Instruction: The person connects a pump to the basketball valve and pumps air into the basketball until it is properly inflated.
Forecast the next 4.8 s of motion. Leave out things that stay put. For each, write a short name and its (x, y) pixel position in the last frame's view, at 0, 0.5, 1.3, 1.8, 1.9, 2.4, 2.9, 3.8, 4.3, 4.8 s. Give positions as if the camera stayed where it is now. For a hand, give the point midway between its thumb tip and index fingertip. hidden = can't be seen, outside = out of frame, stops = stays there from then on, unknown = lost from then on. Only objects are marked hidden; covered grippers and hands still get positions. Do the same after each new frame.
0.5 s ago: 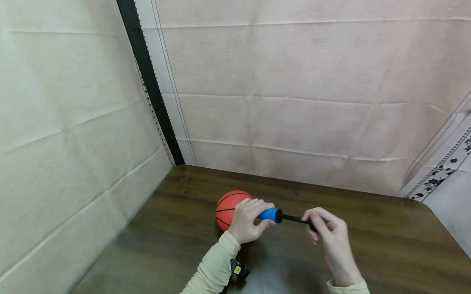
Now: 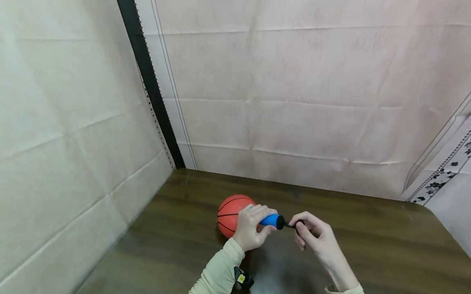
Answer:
blue hand pump: (268, 219) (259, 213) (259, 214) (265, 220) (266, 219) (267, 219) (268, 222) (269, 222) (264, 219) (270, 220)
right hand: (293, 224) (311, 226) (312, 227) (285, 227) (288, 227) (300, 229) (297, 239) (295, 231) (302, 230) (282, 222)

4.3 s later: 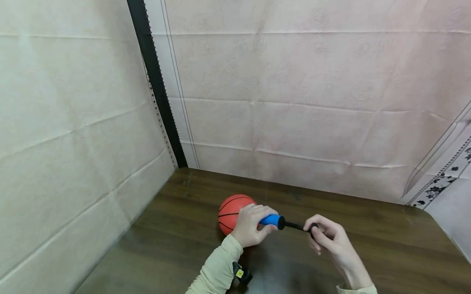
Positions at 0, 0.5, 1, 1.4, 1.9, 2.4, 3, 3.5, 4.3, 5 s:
small orange basketball: (238, 216) (240, 216) (249, 221) (249, 220) (250, 220) (244, 213) (241, 212) (239, 212) (240, 212) (232, 211)
blue hand pump: (268, 219) (273, 220) (287, 223) (286, 223) (289, 223) (330, 218) (300, 241) (301, 244) (301, 244) (302, 236)
left hand: (278, 221) (284, 222) (265, 214) (262, 212) (263, 212) (250, 199) (244, 195) (243, 194) (248, 200) (241, 201)
right hand: (306, 230) (286, 222) (292, 221) (294, 220) (297, 222) (340, 217) (308, 247) (308, 249) (311, 249) (311, 241)

